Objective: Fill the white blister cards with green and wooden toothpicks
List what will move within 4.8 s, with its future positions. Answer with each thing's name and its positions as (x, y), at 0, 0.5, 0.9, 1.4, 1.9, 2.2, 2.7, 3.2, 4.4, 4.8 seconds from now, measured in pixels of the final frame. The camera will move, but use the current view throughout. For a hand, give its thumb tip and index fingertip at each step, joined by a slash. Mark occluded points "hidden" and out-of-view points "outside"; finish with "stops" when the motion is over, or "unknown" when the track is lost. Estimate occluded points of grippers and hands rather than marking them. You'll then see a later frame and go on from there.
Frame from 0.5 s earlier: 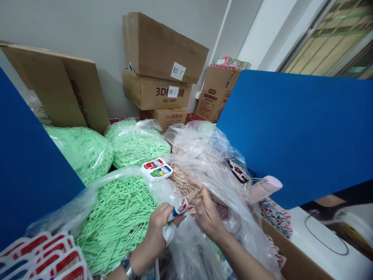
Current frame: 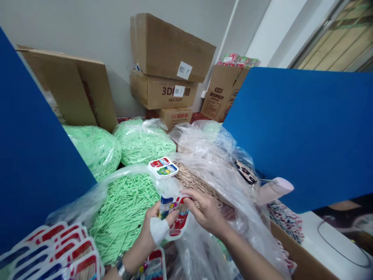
white blister card with soda bottle print: (174, 213) (144, 210) (126, 202) (130, 204) (130, 202) (126, 201) (125, 200) (136, 206) (126, 212) (124, 217)
bunch of green toothpicks: hidden hidden hidden hidden hidden (156, 221) (150, 213) (162, 182) hidden hidden
left hand: (176, 210)/(174, 207) (145, 211)/(142, 217) (123, 214)/(111, 225) (126, 216)/(115, 226) (127, 215)/(116, 225) (122, 214)/(113, 223) (121, 213)/(113, 222) (132, 219)/(122, 231) (122, 228)/(117, 236) (105, 229)/(105, 239)
right hand: (188, 199)/(181, 192) (142, 200)/(152, 202) (155, 219)/(151, 216) (150, 231)/(151, 230) (152, 230)/(152, 228) (162, 230)/(160, 229) (150, 226)/(152, 231) (156, 188)/(150, 188) (139, 194)/(136, 183) (142, 196)/(143, 199)

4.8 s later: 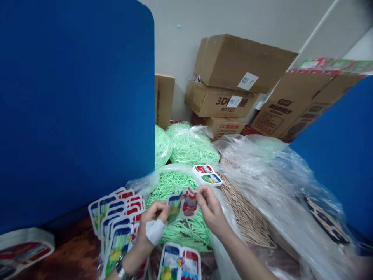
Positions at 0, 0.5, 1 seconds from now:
white blister card with soda bottle print: (182, 205) (166, 242) (148, 268)
left hand: (167, 208)/(166, 215) (148, 254)/(156, 228) (142, 262)/(138, 256)
right hand: (199, 193)/(199, 196) (186, 217)/(184, 221) (168, 240)/(168, 246)

